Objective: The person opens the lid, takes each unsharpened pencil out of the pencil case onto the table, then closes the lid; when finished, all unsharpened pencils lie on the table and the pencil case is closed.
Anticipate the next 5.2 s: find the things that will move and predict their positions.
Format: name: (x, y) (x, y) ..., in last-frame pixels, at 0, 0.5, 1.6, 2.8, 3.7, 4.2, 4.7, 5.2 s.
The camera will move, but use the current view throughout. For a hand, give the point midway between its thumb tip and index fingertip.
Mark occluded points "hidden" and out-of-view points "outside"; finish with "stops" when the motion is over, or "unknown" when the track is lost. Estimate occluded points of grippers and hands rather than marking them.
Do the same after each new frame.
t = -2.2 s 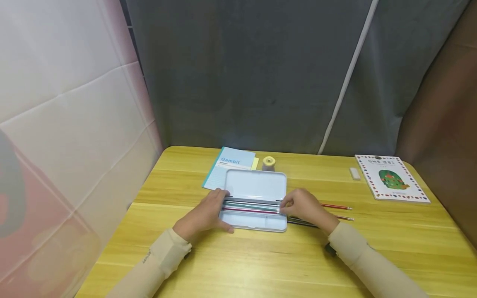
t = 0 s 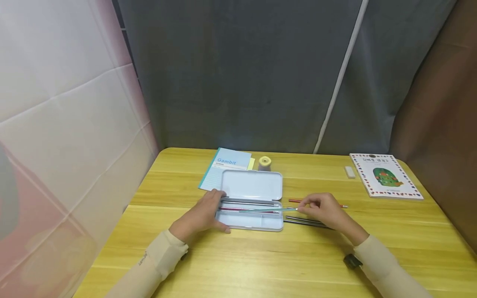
teal pencil: (265, 209) (287, 214) (317, 225) (316, 234) stops
right hand: (288, 208) (307, 213) (340, 224) (333, 236) (305, 215) (275, 206) (267, 209) (265, 212)

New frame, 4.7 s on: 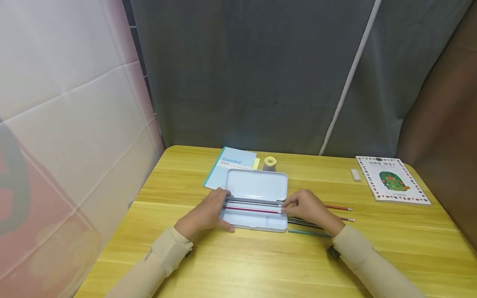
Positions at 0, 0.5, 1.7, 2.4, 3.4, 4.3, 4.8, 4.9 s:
red pencil: (253, 210) (253, 210) (253, 207) (253, 207) (273, 205) (317, 196) stops
right hand: (271, 209) (269, 212) (267, 212) (268, 212) (288, 209) (330, 200) stops

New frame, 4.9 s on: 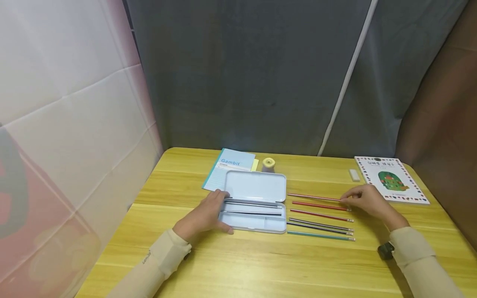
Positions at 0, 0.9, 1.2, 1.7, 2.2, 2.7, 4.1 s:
dark striped pencil: (252, 214) (252, 214) (252, 214) (252, 214) (252, 214) (252, 213) (264, 207)
right hand: (329, 200) (324, 199) (307, 197) (275, 207) (268, 211) (268, 213) (282, 210)

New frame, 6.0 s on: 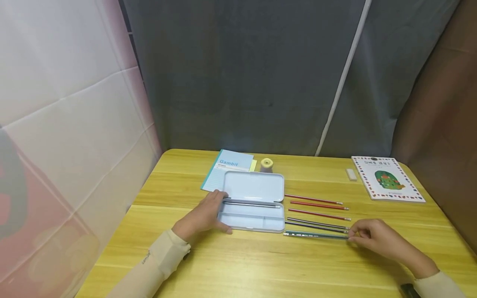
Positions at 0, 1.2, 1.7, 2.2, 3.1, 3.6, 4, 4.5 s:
dark striped pencil: (251, 204) (251, 204) (251, 204) (251, 204) (250, 208) (260, 203) (285, 191) (309, 181)
right hand: (336, 237) (306, 214) (271, 208) (267, 209) (267, 211) (278, 205) (301, 196) (324, 188)

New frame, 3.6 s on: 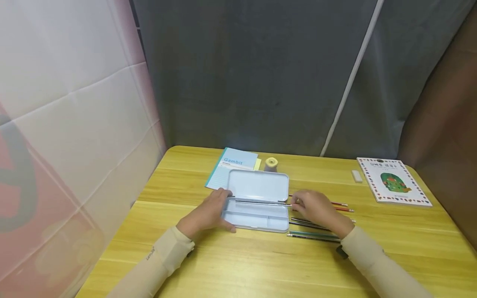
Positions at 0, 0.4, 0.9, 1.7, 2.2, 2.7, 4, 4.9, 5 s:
dark striped pencil: (265, 203) (289, 191) (314, 181) (317, 189) (316, 192) stops
light blue pencil case: (256, 200) (256, 200) (256, 200) (256, 200) (256, 200) (256, 200) (257, 200) (255, 212) (254, 214)
right hand: (282, 205) (306, 197) (329, 189) (328, 194) (326, 198) (314, 192) (268, 177) (268, 198) (268, 205)

